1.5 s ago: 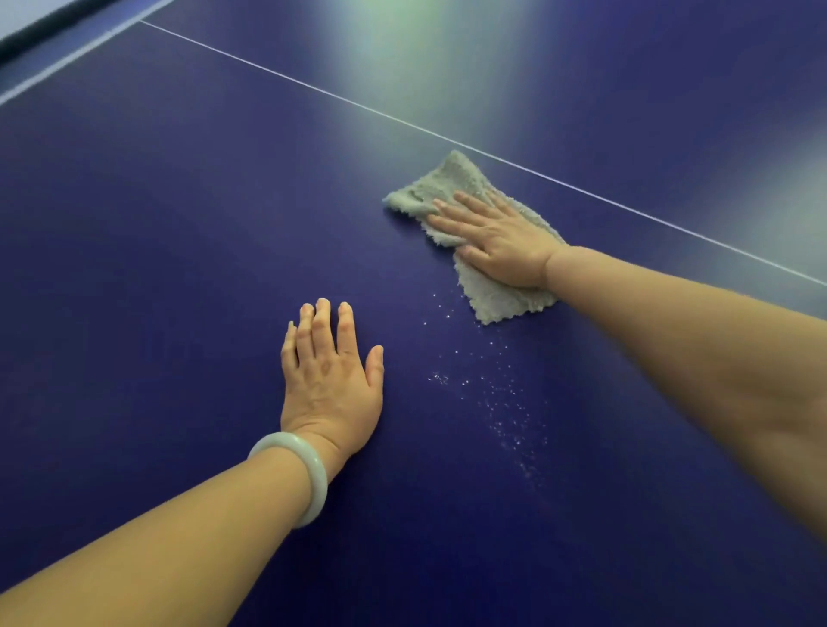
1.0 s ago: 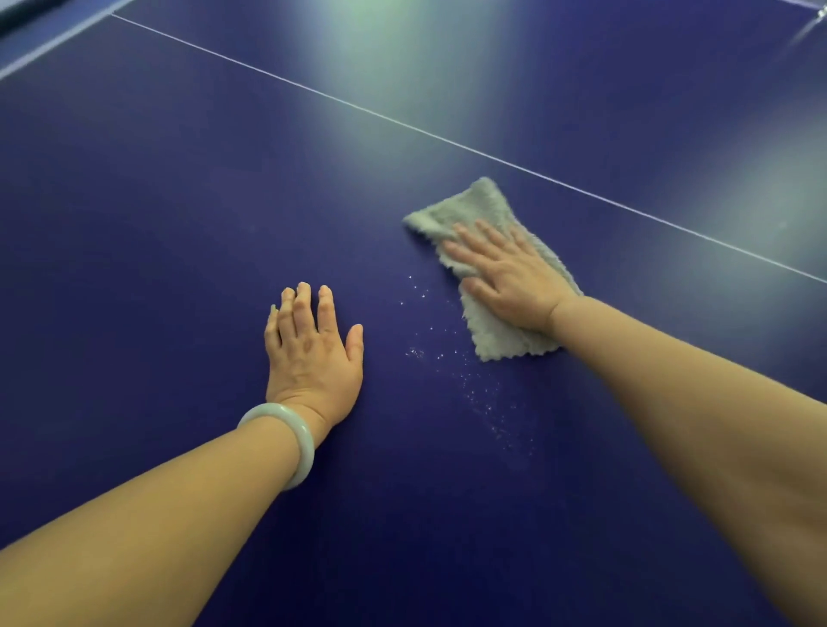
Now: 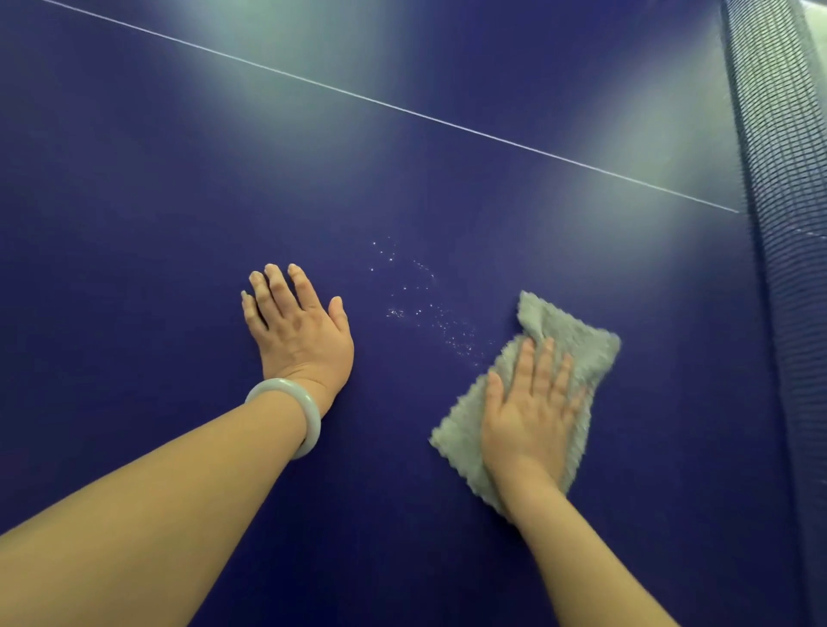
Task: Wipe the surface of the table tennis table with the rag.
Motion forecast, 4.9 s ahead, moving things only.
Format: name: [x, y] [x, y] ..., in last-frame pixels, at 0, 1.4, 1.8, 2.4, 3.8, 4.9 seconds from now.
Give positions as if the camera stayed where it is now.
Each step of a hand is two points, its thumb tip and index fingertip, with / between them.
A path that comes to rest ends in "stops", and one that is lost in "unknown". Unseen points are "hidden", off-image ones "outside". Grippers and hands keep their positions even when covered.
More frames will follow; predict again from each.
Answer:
gray rag with scalloped edges: [530, 403] [366, 368] [381, 361] [416, 346] [505, 624] [293, 380]
left hand: [330, 303]/[285, 272] [241, 341]/[220, 291] [241, 339]/[220, 288] [177, 459]/[161, 394] [181, 456]/[157, 396] outside
right hand: [502, 375]/[541, 341] [326, 373]/[320, 319] [340, 357]/[349, 305] [376, 331]/[396, 285] [464, 599]/[506, 536] [249, 349]/[307, 312]

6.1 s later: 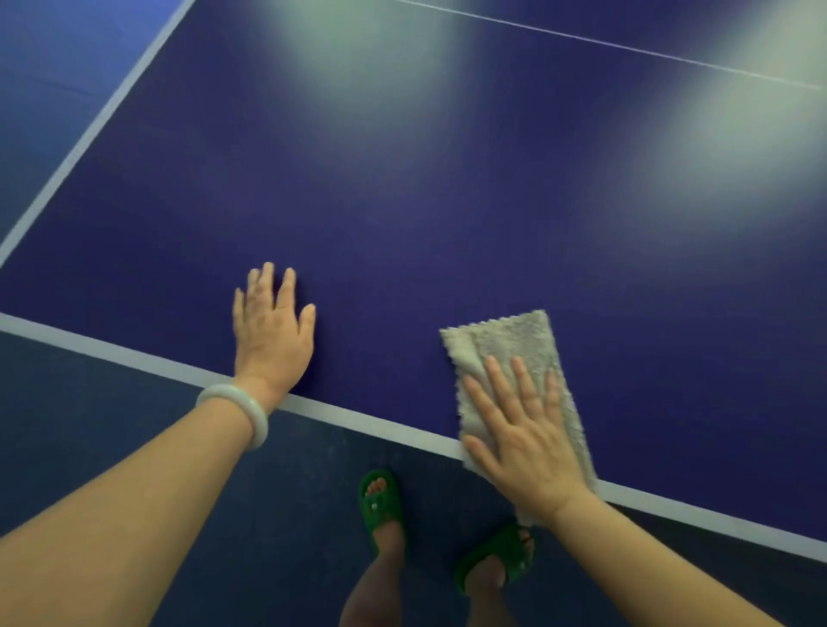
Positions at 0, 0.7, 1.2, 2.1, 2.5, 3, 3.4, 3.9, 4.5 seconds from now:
gray rag with scalloped edges: [517, 406] [424, 387] [409, 386] outside outside outside outside outside outside
left hand: [306, 304]/[282, 268] [254, 348]/[235, 312] [278, 359]/[233, 320] outside/[524, 580] outside outside outside outside outside
right hand: [469, 433]/[475, 375] [392, 441]/[383, 379] [367, 435]/[372, 367] outside outside outside outside outside outside

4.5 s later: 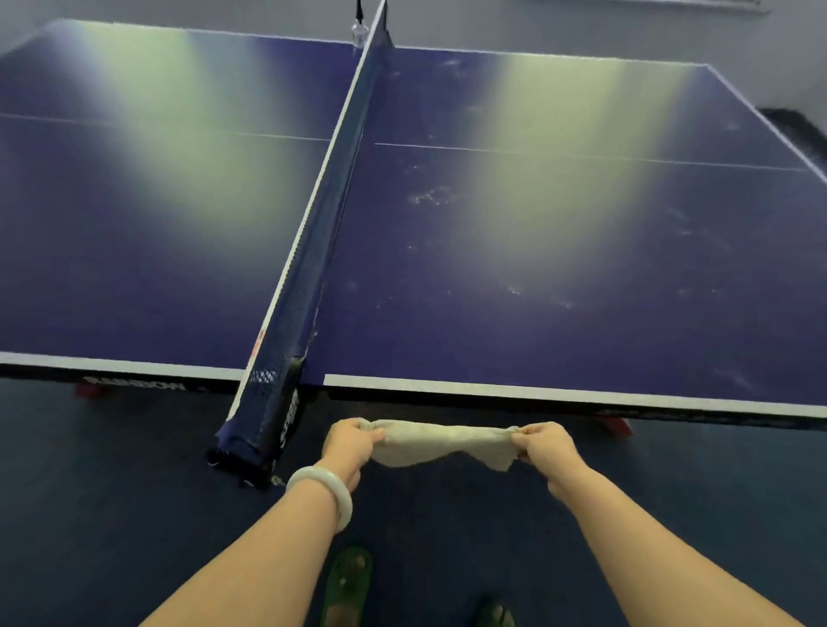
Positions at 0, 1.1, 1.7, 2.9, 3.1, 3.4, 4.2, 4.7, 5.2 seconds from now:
gray rag with scalloped edges: [443, 442] [490, 444] [446, 368] [411, 368] [391, 374] [336, 349] [367, 360] [358, 311] [375, 291]
left hand: [382, 434]/[379, 440] [418, 460]/[424, 440] [398, 396]/[397, 389] [425, 349]/[391, 340] [398, 349]/[365, 343] [336, 322]/[301, 313] [383, 343]/[362, 318] [375, 290]/[354, 270] [390, 272]/[371, 253]
right hand: [515, 440]/[508, 443] [547, 414]/[548, 411] [452, 316]/[449, 308] [412, 294]/[401, 284] [398, 301]/[386, 285] [397, 304]/[387, 286] [396, 302]/[386, 284] [428, 258]/[430, 243] [427, 256]/[428, 244]

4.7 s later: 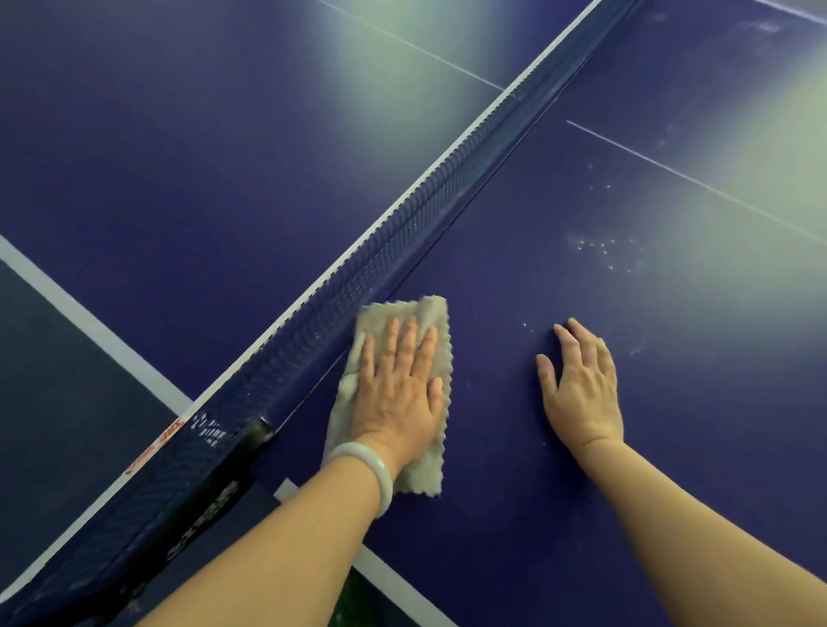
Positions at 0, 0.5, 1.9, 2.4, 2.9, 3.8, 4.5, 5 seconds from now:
gray rag with scalloped edges: [392, 393] [436, 369] [435, 365] [508, 302] [504, 241] [562, 199] [555, 258] [571, 286]
left hand: [432, 375]/[422, 324] [474, 352]/[463, 305] [472, 347]/[453, 303] [546, 302]/[556, 263] [541, 235]/[547, 200] [591, 212]/[618, 195] [589, 278]/[625, 264] [611, 293]/[638, 267]
right hand: [544, 359]/[562, 330] [546, 358]/[559, 331] [641, 321]/[660, 301] [638, 258]/[657, 247] [636, 258]/[657, 245] [650, 249]/[670, 241] [653, 256]/[684, 240] [699, 356]/[727, 348]

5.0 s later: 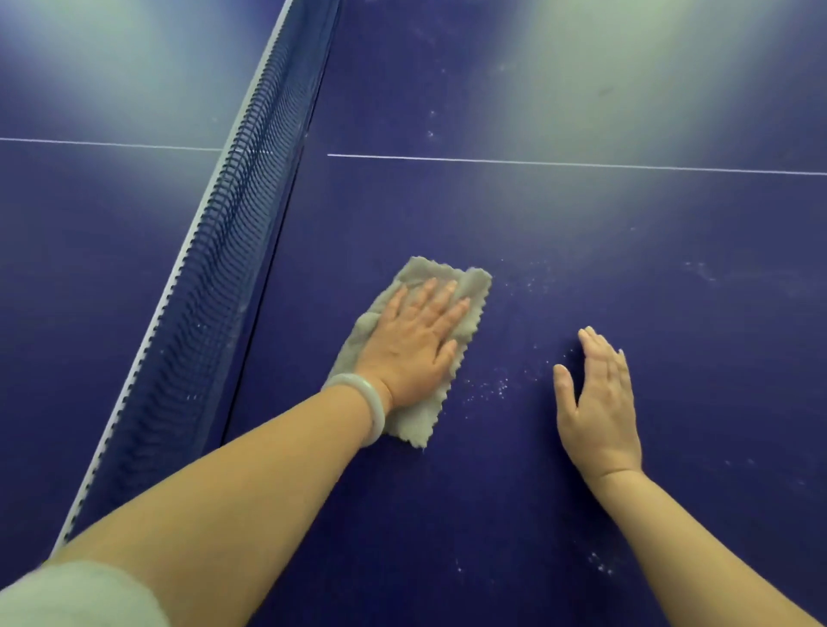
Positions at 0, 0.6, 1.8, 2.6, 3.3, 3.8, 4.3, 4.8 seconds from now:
gray rag with scalloped edges: [411, 346] [413, 447] [418, 596] [376, 590] outside outside [646, 593] [590, 465]
left hand: [451, 335]/[463, 291] [463, 441]/[472, 384] [471, 604]/[502, 543] [420, 560]/[394, 491] outside/[479, 603] [493, 624]/[461, 543] [418, 554]/[390, 490] [416, 555]/[391, 491]
right hand: [559, 368]/[582, 332] [552, 368]/[580, 335] [557, 366]/[583, 333] [562, 373]/[587, 333] [651, 552]/[661, 492] outside/[591, 594] [580, 593]/[563, 519] [535, 471]/[517, 412]

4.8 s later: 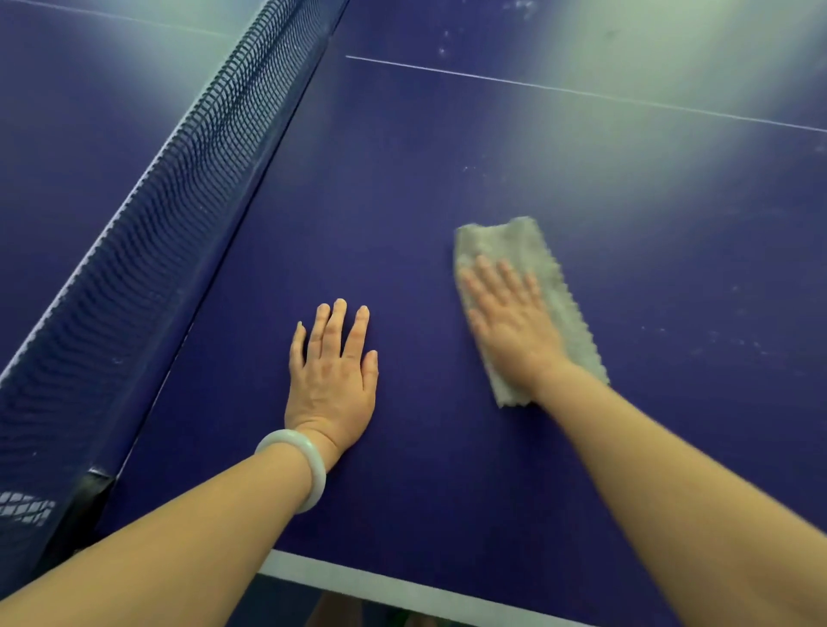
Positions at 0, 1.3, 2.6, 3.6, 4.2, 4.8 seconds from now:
gray rag with scalloped edges: [525, 310] [469, 249] [552, 141] [543, 280] [572, 351] [570, 370]
left hand: [369, 352]/[357, 308] [391, 198]/[383, 166] [393, 196]/[384, 167] [388, 194]/[380, 167] [427, 310]/[417, 267] [423, 310]/[416, 267]
right hand: [477, 307]/[472, 268] [427, 222]/[426, 190] [531, 108]/[553, 92] [520, 243]/[552, 216] [528, 324]/[533, 282] [529, 334]/[542, 294]

